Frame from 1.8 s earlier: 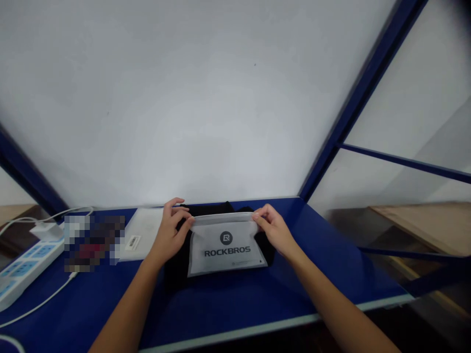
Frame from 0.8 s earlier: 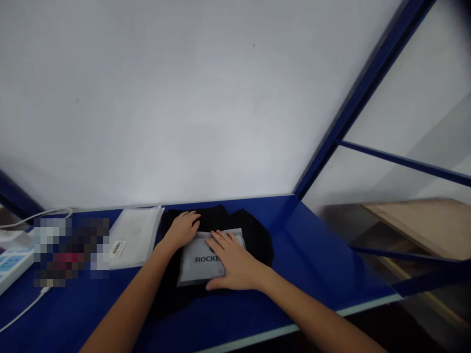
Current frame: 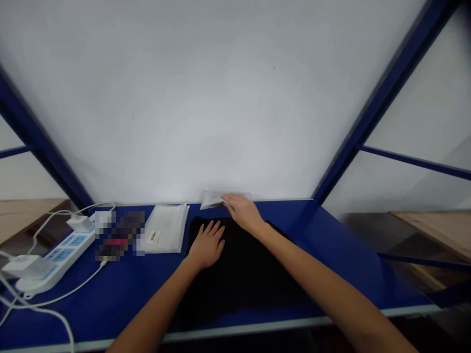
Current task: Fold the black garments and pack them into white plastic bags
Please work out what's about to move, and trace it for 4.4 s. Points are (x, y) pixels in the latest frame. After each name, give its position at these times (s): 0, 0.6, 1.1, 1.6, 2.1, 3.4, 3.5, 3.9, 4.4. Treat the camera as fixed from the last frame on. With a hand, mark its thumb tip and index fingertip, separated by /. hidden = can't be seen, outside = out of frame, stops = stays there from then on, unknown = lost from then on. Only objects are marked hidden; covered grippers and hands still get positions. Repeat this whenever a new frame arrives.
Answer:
white ROCKBROS plastic bag: (223, 200) (215, 207) stops
black garment: (237, 273) (237, 273) (240, 263) (240, 279) (230, 246) (234, 242) (226, 245) (208, 247) (227, 246)
left hand: (223, 241)/(225, 227) (219, 233)/(220, 222) (211, 316)/(218, 279) (182, 289)/(183, 282) (190, 215)/(185, 209) (187, 219)/(185, 216) (186, 219)/(184, 215) (191, 225)/(193, 222) (246, 283)/(235, 255)
right hand: (226, 205)/(221, 200) (257, 258)/(247, 243) (277, 287)/(266, 278) (289, 281)/(285, 279) (269, 229)/(271, 230) (271, 220)/(272, 206) (247, 221)/(249, 205) (229, 221)/(216, 217) (246, 247)/(234, 245)

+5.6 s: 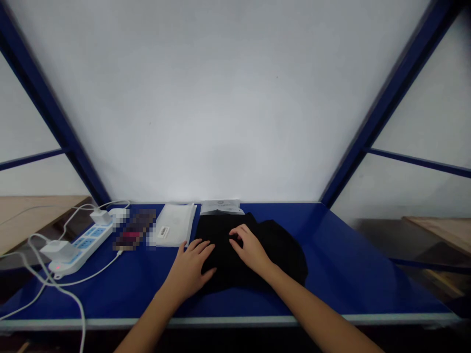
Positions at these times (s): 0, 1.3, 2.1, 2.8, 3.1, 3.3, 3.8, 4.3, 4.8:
black garment: (222, 246) (234, 237) (260, 217) (238, 246) (236, 243) stops
white ROCKBROS plastic bag: (174, 225) (175, 224) (225, 211) (230, 216) (225, 211) (230, 209) (225, 215) stops
left hand: (211, 267)/(217, 247) (189, 214)/(181, 218) (218, 227)/(217, 229) (218, 233)/(220, 235) (220, 232)/(226, 230) (218, 230)/(225, 226) (225, 235)/(229, 234) (220, 242)/(230, 232) (225, 245)/(232, 236)
right hand: (233, 239)/(229, 235) (252, 249)/(224, 236) (263, 218)/(261, 204) (231, 258)/(218, 256) (243, 240)/(228, 231) (248, 234)/(233, 224) (236, 236)/(227, 225) (242, 237)/(240, 234) (243, 237)/(242, 240)

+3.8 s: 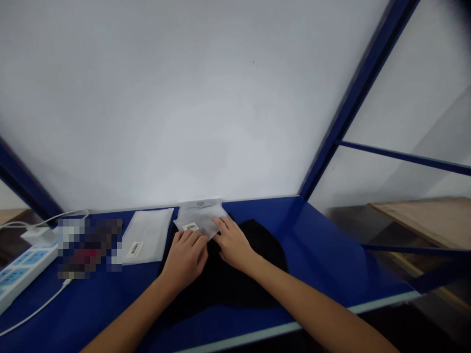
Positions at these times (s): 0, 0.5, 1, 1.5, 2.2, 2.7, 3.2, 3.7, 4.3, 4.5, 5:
black garment: (214, 252) (211, 247) (213, 249) (216, 246) (217, 249) (221, 242) (210, 240) (202, 229) (205, 227) hidden hidden
white ROCKBROS plastic bag: (202, 222) (198, 222) (201, 222) (208, 222) (216, 227) (219, 233) (213, 234) (201, 223) (206, 225) (207, 225) (205, 230)
left hand: (203, 244)/(208, 242) (197, 254)/(209, 239) (205, 255)/(212, 244) (206, 250)/(213, 238) (204, 255)/(211, 244) (202, 242)/(209, 240) (183, 255)/(195, 253) (187, 238)/(194, 241) (181, 237)/(193, 225) (206, 239)/(213, 239) (220, 248)/(223, 250)
right hand: (217, 242)/(206, 231) (223, 243)/(220, 240) (224, 244)/(223, 247) (227, 240)/(226, 244) (235, 251)/(235, 254) (241, 249)/(240, 252) (213, 252)/(211, 238) (207, 236)/(211, 233) (227, 244)/(226, 248) (225, 243)/(219, 243) (228, 248)/(223, 254)

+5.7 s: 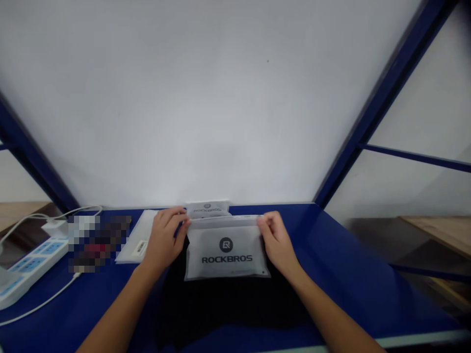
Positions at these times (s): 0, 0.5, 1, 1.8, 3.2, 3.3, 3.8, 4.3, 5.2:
white ROCKBROS plastic bag: (226, 249) (219, 246) (217, 246) (201, 206) (206, 206) stops
black garment: (231, 297) (231, 297) (231, 297) (231, 297) (227, 277) (229, 272) (223, 255) (231, 269) (235, 264)
left hand: (186, 221)/(189, 219) (223, 264)/(221, 237) (202, 270)/(221, 243) (199, 240)/(207, 230) (162, 302)/(172, 292) (150, 305)/(156, 291) (178, 235)/(176, 222) (179, 287)/(189, 280) (245, 303)/(242, 272)
right hand: (260, 220)/(261, 225) (217, 276)/(217, 237) (228, 270)/(218, 241) (217, 216)/(209, 204) (290, 292)/(281, 289) (304, 298)/(293, 291) (274, 250)/(271, 243) (290, 277)/(283, 274) (275, 236)/(277, 229)

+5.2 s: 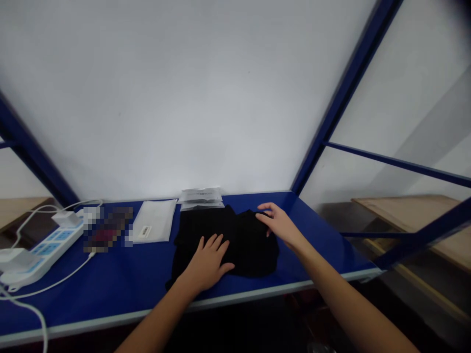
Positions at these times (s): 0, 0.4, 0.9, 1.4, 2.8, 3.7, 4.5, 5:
black garment: (226, 240) (200, 242) (210, 239) (212, 252) (212, 230) (228, 212) (213, 235) (214, 232)
white ROCKBROS plastic bag: (153, 221) (153, 221) (153, 221) (153, 221) (153, 221) (180, 202) (206, 213) (207, 210)
left hand: (233, 264)/(231, 244) (206, 260)/(212, 260) (219, 256)/(216, 235) (206, 255)/(207, 249) (190, 214)/(191, 220) (181, 209)/(177, 218) (198, 226)/(200, 231) (203, 227)/(210, 223)
right hand: (256, 214)/(258, 209) (191, 224)/(189, 218) (231, 238)/(216, 234) (221, 265)/(216, 251) (223, 235)/(205, 229) (230, 211)/(219, 201) (210, 247)/(196, 242) (222, 228)/(210, 223)

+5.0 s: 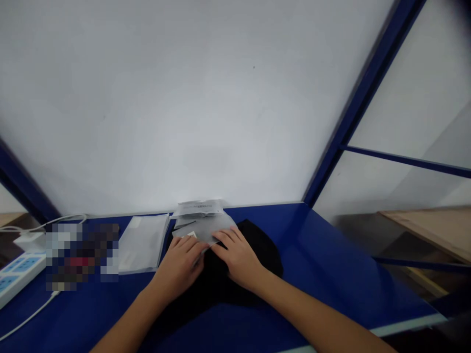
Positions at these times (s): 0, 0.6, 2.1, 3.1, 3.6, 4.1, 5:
white ROCKBROS plastic bag: (205, 230) (209, 238) (213, 253) (207, 239) (198, 243) (221, 256) (213, 249)
left hand: (200, 254)/(209, 247) (201, 263)/(206, 265) (210, 268)/(220, 256) (201, 247)/(210, 248) (214, 257)/(219, 262) (175, 230)/(179, 229) (205, 274)/(211, 241)
right hand: (223, 254)/(209, 247) (218, 252)/(215, 250) (249, 283)/(247, 279) (228, 250)/(226, 248) (223, 262)/(225, 274) (254, 218)/(261, 225) (215, 278)/(211, 241)

